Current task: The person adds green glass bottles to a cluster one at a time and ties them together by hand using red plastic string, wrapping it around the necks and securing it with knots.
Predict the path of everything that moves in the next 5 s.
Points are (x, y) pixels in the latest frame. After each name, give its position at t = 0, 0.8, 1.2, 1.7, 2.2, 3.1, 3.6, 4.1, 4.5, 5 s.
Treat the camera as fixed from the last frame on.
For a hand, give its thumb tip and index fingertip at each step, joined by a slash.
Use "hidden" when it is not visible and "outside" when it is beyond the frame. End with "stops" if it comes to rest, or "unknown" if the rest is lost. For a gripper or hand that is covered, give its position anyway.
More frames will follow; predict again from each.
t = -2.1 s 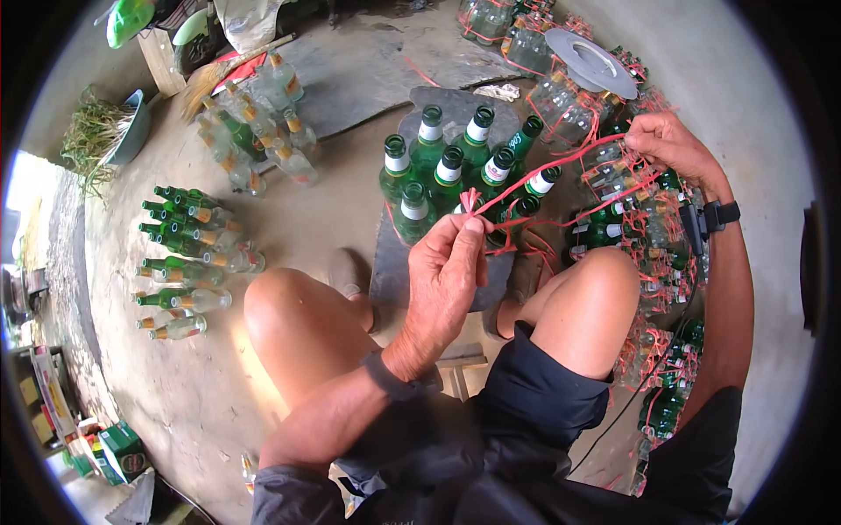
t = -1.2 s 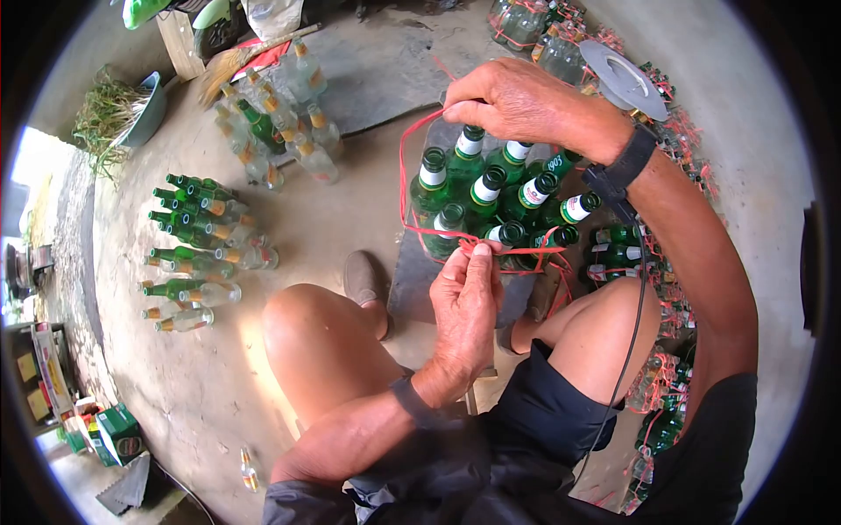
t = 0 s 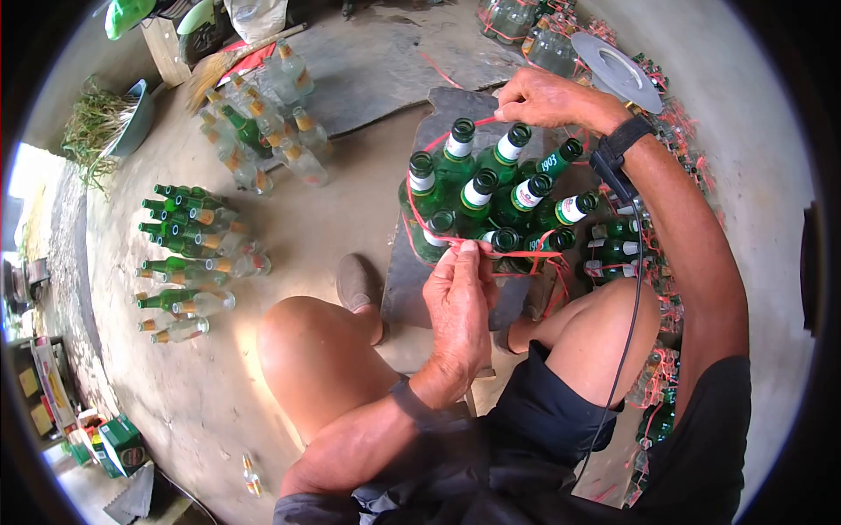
red plastic string: (418, 220) (417, 221) (421, 225) (494, 250) (496, 250) (506, 247) (505, 243) stops
left hand: (467, 240)/(489, 251) (471, 239)/(485, 247) (471, 237)/(483, 248) (465, 233)/(480, 244) (465, 232)/(480, 243) (494, 252)/(484, 242) (534, 277)/(519, 258) (549, 251)/(534, 226) stops
right hand: (499, 116)/(523, 115) (550, 136)/(556, 151) (566, 152)/(555, 156) (573, 205)/(560, 158) (574, 225)/(568, 173) (573, 224)/(575, 184) (572, 221)/(577, 184) (571, 220)/(575, 191) (570, 224)/(582, 202) (569, 222)/(588, 222)

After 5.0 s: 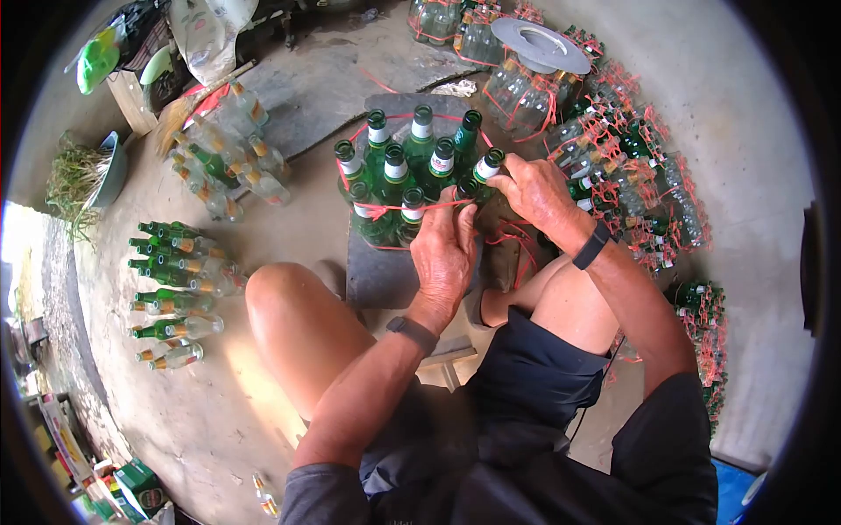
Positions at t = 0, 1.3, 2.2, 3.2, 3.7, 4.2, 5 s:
right hand: (490, 179)/(510, 175) (494, 177)/(508, 181) (483, 221)/(490, 221) (456, 194)/(460, 187) (453, 187)/(463, 183) (455, 182)/(460, 178) (467, 172)/(479, 170)

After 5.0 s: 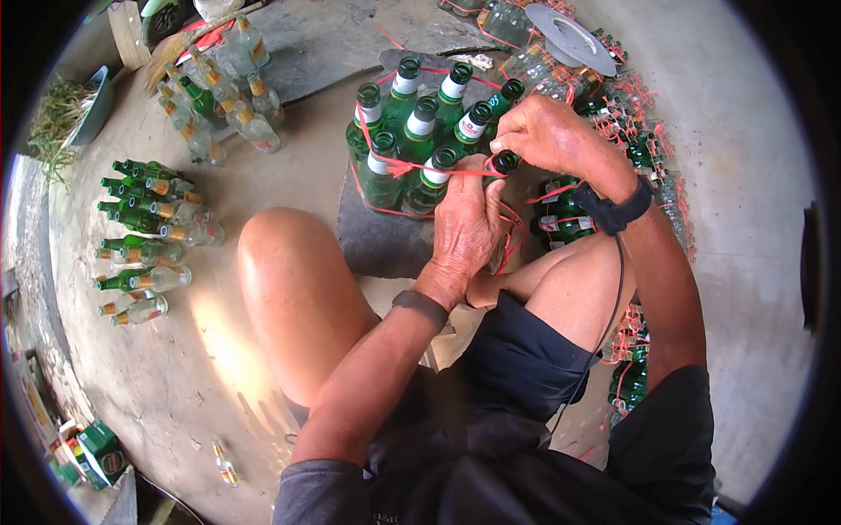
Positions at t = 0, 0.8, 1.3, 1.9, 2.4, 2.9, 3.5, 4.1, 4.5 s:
red plastic string: (457, 172) (460, 172) (463, 171) (470, 174) (480, 173) (479, 173) (466, 170) (470, 175) (452, 171)
left hand: (498, 183)/(486, 156) (497, 184)/(486, 161) (495, 183)/(487, 158) (496, 182)/(489, 159) (491, 184)/(484, 156) (497, 201)/(495, 216) (475, 194)/(466, 196) (459, 184)/(449, 183) (454, 176)/(442, 180)
right hand: (497, 144)/(508, 145) (519, 160)/(515, 155) (525, 191)/(523, 180) (509, 203)/(508, 200) (503, 215)/(506, 216) (471, 268)/(474, 262) (419, 345)/(424, 328) (506, 251)/(504, 250) (484, 162)/(474, 153)

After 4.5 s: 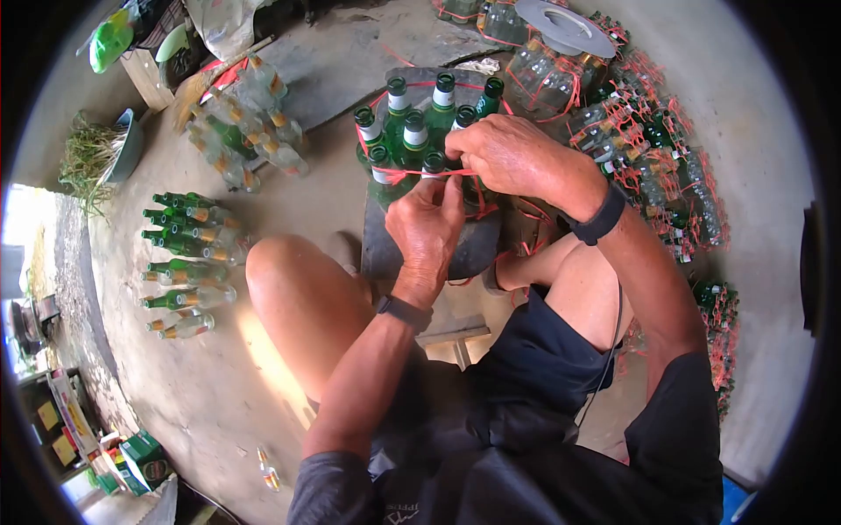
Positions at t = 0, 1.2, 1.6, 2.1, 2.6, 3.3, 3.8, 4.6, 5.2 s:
red plastic string: (449, 173) (450, 173) (451, 173) (453, 172) (456, 172) (464, 171) (466, 172) (474, 170) (476, 170)
left hand: (453, 178)/(444, 183) (449, 175)/(453, 194) (450, 175)/(454, 195) (451, 176)/(456, 198) (459, 173)/(467, 195) (469, 175)/(477, 191) (468, 169)/(478, 188) (468, 172)/(478, 188) (471, 175)/(479, 184)
right hand: (475, 160)/(466, 154) (474, 159)/(461, 166) (489, 157)/(486, 157) (485, 142)/(481, 138) (484, 131)/(485, 126) (470, 148)/(480, 137) (463, 142)/(477, 133) (467, 106)/(469, 97) (463, 102)/(466, 99)

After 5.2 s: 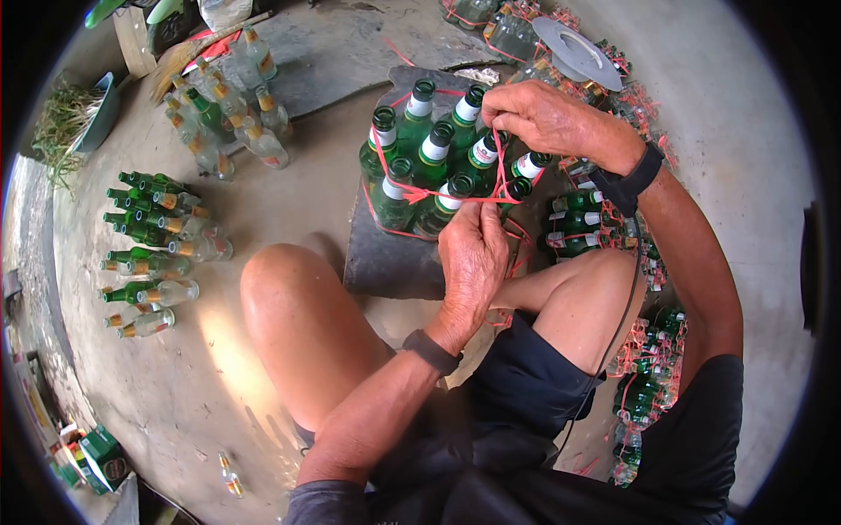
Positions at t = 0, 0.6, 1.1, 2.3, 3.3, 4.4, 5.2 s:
red plastic string: (497, 198) (494, 198) (492, 198) (478, 200) (473, 197) (487, 194) (485, 187)
left hand: (489, 202)/(494, 212) (490, 200)/(494, 209) (489, 201)/(492, 207) (468, 212)/(471, 215) (466, 211)/(462, 229) (473, 193)/(462, 199) (458, 154)/(451, 153)
right hand: (497, 124)/(498, 119) (492, 120)/(485, 119) (485, 122)/(483, 121) (500, 141)/(504, 122) (499, 203)/(514, 177) (500, 201)/(513, 186) (502, 208)/(515, 188)

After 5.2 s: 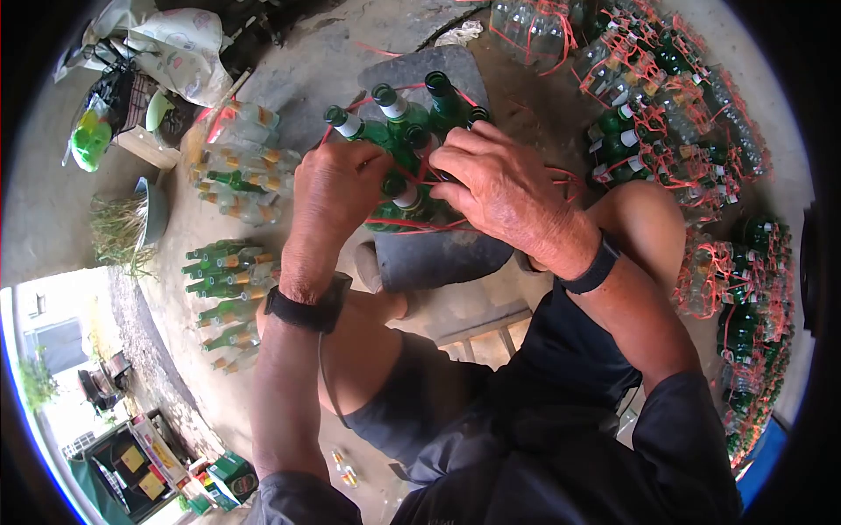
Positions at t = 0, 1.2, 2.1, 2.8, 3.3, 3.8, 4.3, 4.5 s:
red plastic string: (420, 179) (417, 182) (415, 186) (414, 186) (385, 204) (373, 204) stops
left hand: (384, 159)/(384, 158) (370, 195)/(369, 189) (368, 210)/(376, 192) (369, 223)/(369, 216) (376, 215)/(384, 214) (377, 205)/(387, 213) stops
right hand: (443, 193)/(443, 170) (441, 192)/(439, 167) (439, 192)/(441, 165) (440, 191)/(442, 168) (438, 185)/(426, 158) (384, 184)/(376, 182) (388, 191)/(383, 200) (388, 190)/(390, 191)

